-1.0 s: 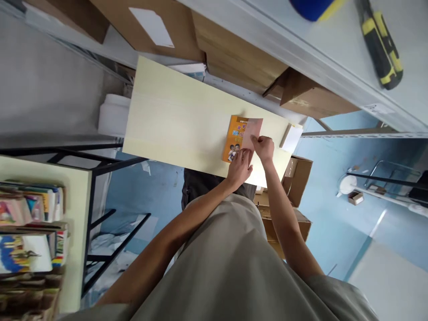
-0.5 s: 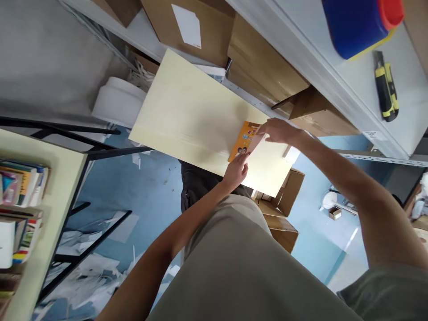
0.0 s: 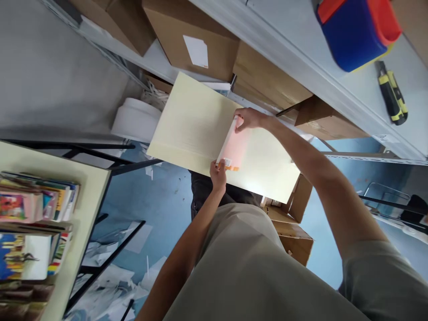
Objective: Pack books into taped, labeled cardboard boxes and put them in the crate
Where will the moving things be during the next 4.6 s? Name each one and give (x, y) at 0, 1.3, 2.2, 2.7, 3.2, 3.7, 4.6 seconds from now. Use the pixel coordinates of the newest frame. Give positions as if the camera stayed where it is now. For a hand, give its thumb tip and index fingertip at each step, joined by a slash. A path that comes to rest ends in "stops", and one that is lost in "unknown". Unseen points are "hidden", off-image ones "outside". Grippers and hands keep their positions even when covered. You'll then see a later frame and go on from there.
yellow and black utility knife: (392, 94) (392, 94) (298, 149) (241, 160) (220, 136) (218, 129) (215, 147)
left hand: (222, 158)/(221, 163) (348, 125)/(390, 116) (222, 149)/(228, 136) (211, 150)/(217, 136) (204, 138)/(216, 127) (204, 137)/(216, 129) (207, 139)/(216, 129)
right hand: (235, 133)/(234, 122) (343, 121)/(346, 98) (299, 159)/(300, 150) (234, 160)/(238, 159) (215, 137)/(224, 129) (215, 131)/(225, 123) (212, 153)/(219, 140)

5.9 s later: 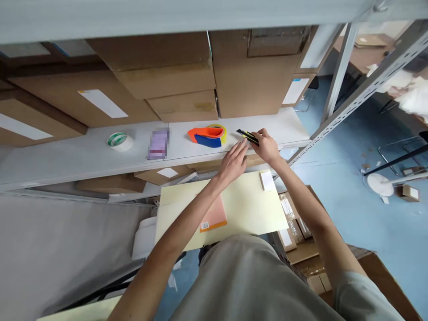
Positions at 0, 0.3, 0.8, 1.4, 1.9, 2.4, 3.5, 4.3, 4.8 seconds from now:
pink and orange book bundle: (213, 214) (213, 214) (212, 208) (220, 211) (225, 208) (233, 201) (215, 208) (175, 207) (180, 204)
left hand: (246, 159)/(251, 146) (243, 162)/(250, 151) (203, 216)/(202, 208) (213, 216)/(210, 210) (219, 210)/(214, 207) (216, 209)/(220, 210) (198, 213)/(202, 208) (176, 223)/(175, 214) (166, 211)/(169, 209)
right hand: (253, 143)/(251, 134) (252, 134)/(248, 130) (224, 209)/(224, 205) (227, 211)/(232, 212) (225, 211)/(227, 209) (239, 204)/(235, 197) (227, 204)/(223, 209) (164, 215)/(168, 217) (183, 208)/(192, 204)

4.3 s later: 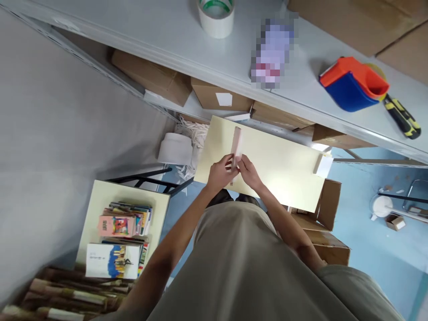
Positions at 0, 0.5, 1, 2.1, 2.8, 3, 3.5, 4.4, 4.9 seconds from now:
pink and orange book bundle: (236, 150) (221, 140) (221, 141) (226, 142) stops
brown cardboard box: hidden hidden hidden outside outside outside outside (274, 209) (300, 189)
left hand: (237, 168)/(236, 157) (214, 143)/(215, 142) (208, 150)/(208, 141) outside outside outside outside (222, 196)/(216, 184) (261, 178)/(262, 165)
right hand: (236, 157)/(229, 157) (230, 149)/(235, 147) (228, 150)/(232, 148) outside/(128, 291) outside outside (84, 282)/(108, 245) (305, 200)/(304, 196) (301, 195)/(299, 187)

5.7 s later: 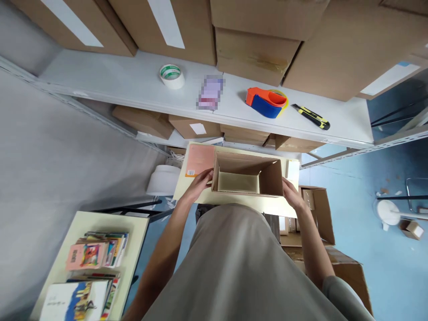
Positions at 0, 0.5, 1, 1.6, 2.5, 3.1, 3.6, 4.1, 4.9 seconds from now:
brown cardboard box: (247, 174) (244, 179) stops
left hand: (213, 171)/(218, 168) (212, 175)/(217, 174) (219, 189)/(214, 173) (217, 201)/(220, 179) (228, 191)/(223, 191) (220, 183)/(219, 174) (220, 181)/(223, 171) (222, 181)/(223, 173) (221, 176)/(223, 171)
right hand: (278, 179)/(271, 175) (274, 182)/(267, 180) (275, 186)/(266, 183) (270, 164)/(269, 159) (273, 162)/(269, 164) (270, 172)/(269, 169) (269, 182)/(268, 174) stops

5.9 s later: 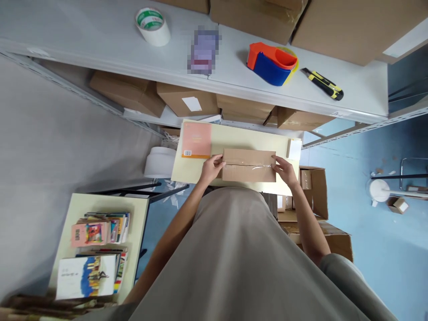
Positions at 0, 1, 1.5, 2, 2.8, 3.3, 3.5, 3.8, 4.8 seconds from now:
orange and blue tape dispenser: (272, 64) (272, 64) (272, 64) (272, 64) (272, 64) (272, 64) (265, 62) (258, 84) (234, 161)
left hand: (226, 162)/(224, 156) (224, 162)/(223, 159) (229, 165)/(221, 162) (229, 165)/(222, 163) (227, 162)/(220, 161) (238, 131)/(231, 110) (253, 96)/(250, 73) (248, 114)/(245, 98) (209, 148)/(217, 147)
right hand: (272, 164)/(270, 157) (270, 164)/(272, 157) (260, 170)/(272, 162) (266, 167)/(271, 162) (272, 163)/(271, 163) (282, 119)/(281, 110) (266, 76)/(273, 58) unknown

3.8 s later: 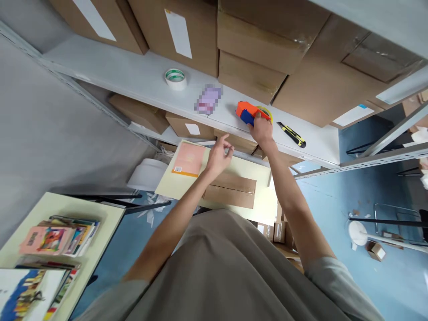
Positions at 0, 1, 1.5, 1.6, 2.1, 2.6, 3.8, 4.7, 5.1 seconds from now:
orange and blue tape dispenser: (244, 128) (215, 183) (214, 191) (214, 191) (231, 190) (229, 188) (234, 191) (281, 200) (281, 198)
left hand: (233, 149)/(232, 137) (196, 170)/(204, 170) (201, 176)/(203, 180) (202, 177)/(203, 181) (198, 178)/(198, 183) (204, 181)/(203, 185) (215, 185)/(210, 187) stops

